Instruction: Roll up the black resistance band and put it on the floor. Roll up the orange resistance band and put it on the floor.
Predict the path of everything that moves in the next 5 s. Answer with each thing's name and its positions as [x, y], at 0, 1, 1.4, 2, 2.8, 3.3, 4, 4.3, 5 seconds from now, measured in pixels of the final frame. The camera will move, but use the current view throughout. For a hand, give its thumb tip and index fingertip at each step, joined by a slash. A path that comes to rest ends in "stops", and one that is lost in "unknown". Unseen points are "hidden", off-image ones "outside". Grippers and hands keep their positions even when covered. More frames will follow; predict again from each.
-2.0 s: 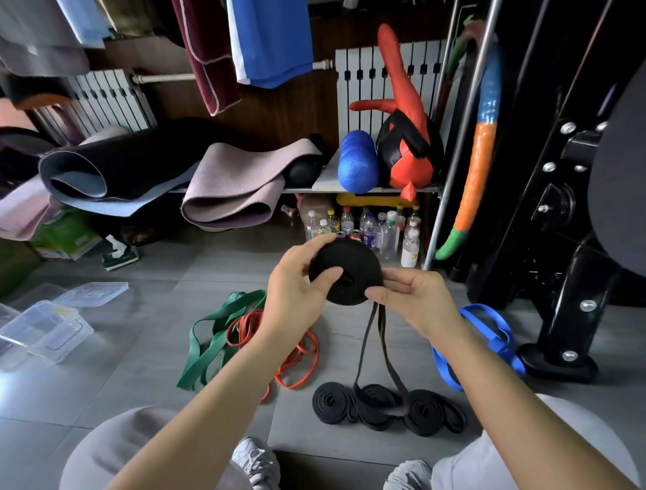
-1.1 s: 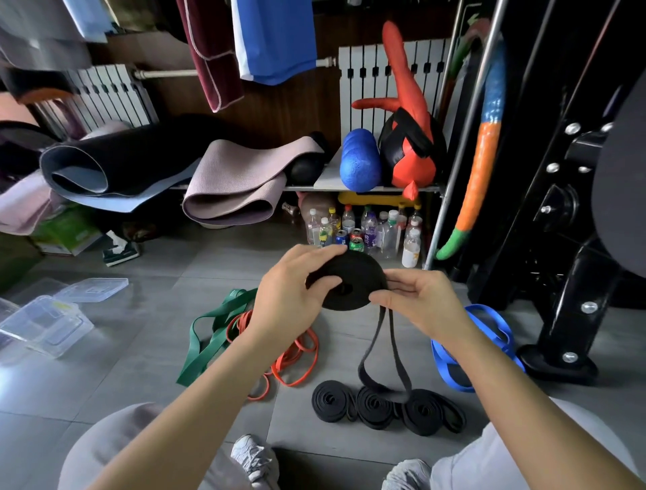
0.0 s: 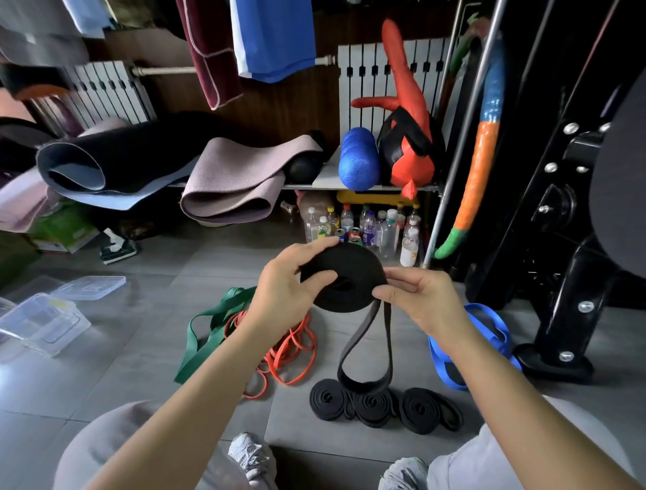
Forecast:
black resistance band: [344, 278] [339, 278] [351, 284] [350, 292] [326, 299] [334, 342] [345, 371] [344, 370] [342, 364]
orange resistance band: [289, 352] [289, 352] [289, 352] [289, 352] [289, 352] [289, 352] [289, 352] [289, 352] [280, 314]
left hand: [330, 272]/[341, 235] [325, 278]/[327, 235] [340, 287]/[327, 253] [335, 284]/[355, 246] [314, 297]/[311, 271] [318, 337]/[314, 325] [323, 358]/[325, 354] [324, 355]/[327, 349] [283, 359]/[282, 358]
right hand: [371, 294]/[373, 270] [365, 292]/[381, 279] [377, 282]/[376, 266] [379, 280]/[387, 270] [333, 302]/[352, 295] [332, 335]/[349, 337] [341, 365]/[348, 374] [338, 364]/[342, 375] [342, 348]/[352, 350]

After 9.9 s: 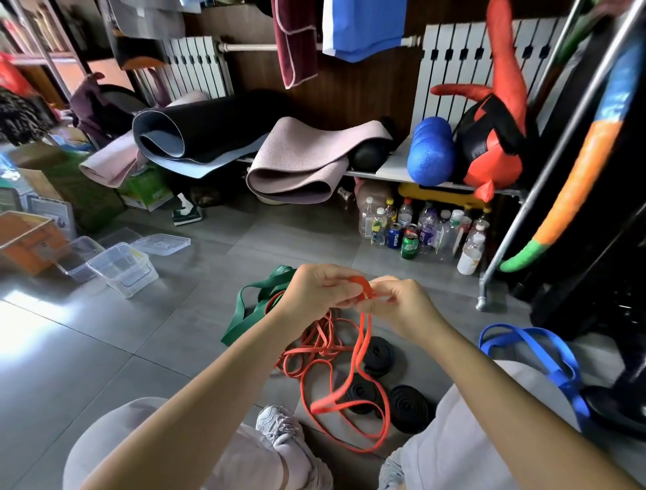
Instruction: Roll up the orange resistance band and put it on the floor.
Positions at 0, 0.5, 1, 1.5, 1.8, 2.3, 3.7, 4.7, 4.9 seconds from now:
orange resistance band: [358, 349] [370, 313] [379, 285] [379, 279] [381, 250] [382, 263] [418, 247] [435, 269] [438, 278]
left hand: [356, 292]/[364, 274] [351, 275]/[357, 269] [384, 270]/[377, 262] [374, 273]/[372, 269] [382, 253]/[382, 244] [382, 267]/[383, 255] [413, 252]/[422, 240] [426, 271]/[429, 260] [431, 279]/[437, 272]
right hand: [351, 307]/[352, 296] [366, 281]/[367, 278] [371, 265]/[373, 259] [368, 269]/[371, 256] [378, 260]/[375, 247] [380, 272]/[376, 268] [414, 257]/[408, 245] [435, 286]/[441, 273] [437, 286]/[437, 270]

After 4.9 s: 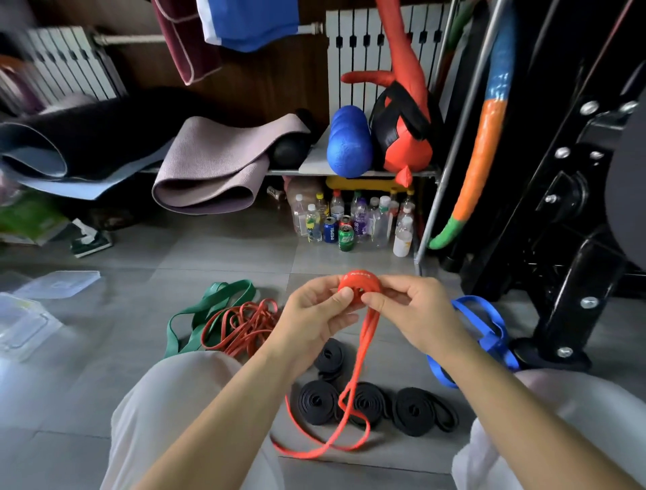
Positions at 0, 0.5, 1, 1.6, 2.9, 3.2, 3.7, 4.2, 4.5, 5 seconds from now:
orange resistance band: [359, 289] [346, 307] [338, 298] [340, 290] [344, 316] [343, 295] [344, 313] [346, 292] [346, 313] [355, 323]
left hand: [353, 293]/[359, 281] [337, 305]/[340, 294] [329, 303]/[330, 286] [335, 296]/[338, 286] [343, 317]/[348, 301] [335, 297]/[335, 282] [337, 306]/[344, 295] [330, 292]/[330, 282] [343, 318]/[343, 286] [346, 316]/[366, 297]
right hand: [360, 298]/[356, 283] [348, 311]/[343, 300] [344, 304]/[334, 293] [342, 302]/[339, 288] [354, 318]/[349, 314] [351, 304]/[348, 287] [351, 317]/[346, 307] [357, 302]/[352, 290] [358, 315]/[350, 307] [358, 324]/[356, 317]

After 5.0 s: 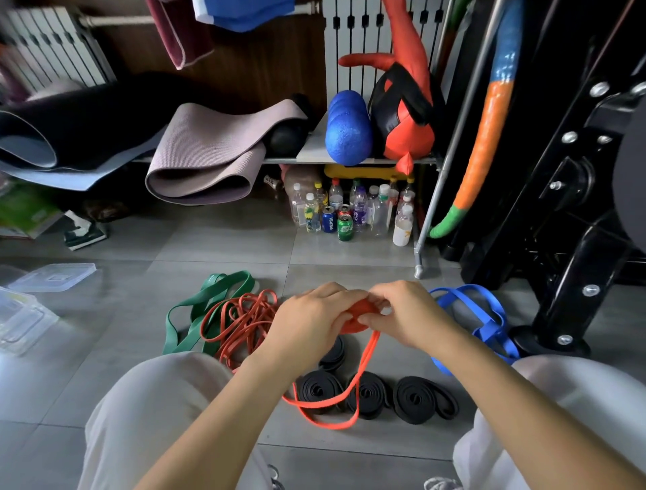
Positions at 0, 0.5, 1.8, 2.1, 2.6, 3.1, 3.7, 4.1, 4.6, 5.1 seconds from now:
orange resistance band: [358, 315] [342, 267] [362, 216] [351, 234] [373, 226] [368, 246] [366, 212] [370, 238] [368, 237] [379, 260]
left hand: [349, 308]/[370, 289] [326, 269]/[319, 248] [346, 219]/[349, 167] [341, 227]/[369, 185] [350, 217]/[354, 194] [359, 244]/[383, 195] [351, 215]/[350, 163] [363, 240]/[350, 185] [354, 231]/[370, 186] [364, 259]/[362, 214]
right hand: [361, 317]/[359, 309] [358, 291]/[359, 276] [382, 221]/[385, 204] [369, 236]/[368, 212] [390, 238]/[392, 218] [378, 249]/[372, 230] [395, 235]/[389, 217] [391, 240]/[385, 218] [397, 253]/[392, 224] [406, 260]/[405, 244]

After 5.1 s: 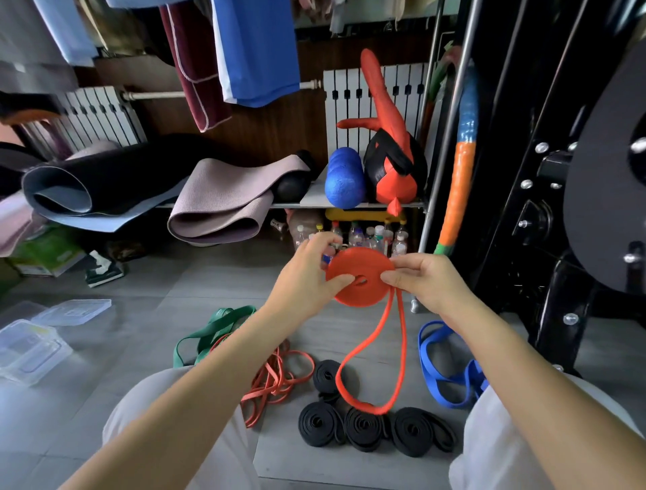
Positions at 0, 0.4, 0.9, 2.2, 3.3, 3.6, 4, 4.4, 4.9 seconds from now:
orange resistance band: [359, 277] [355, 284] [354, 264] [341, 274] [336, 269] [338, 296] [332, 288] [320, 265] [317, 238]
left hand: [348, 276]/[345, 241] [346, 270]/[365, 246] [335, 263]/[338, 236] [325, 269]/[325, 240] [315, 267]/[314, 232] [330, 293]/[327, 251] [319, 283]/[337, 243] [305, 262]/[307, 219] [303, 235]/[298, 198]
right hand: [380, 277]/[379, 264] [371, 276]/[367, 258] [375, 266]/[377, 256] [365, 283]/[365, 268] [363, 275]/[362, 260] [358, 291]/[354, 278] [359, 279]/[365, 267] [357, 257]/[352, 236] [353, 235]/[350, 221]

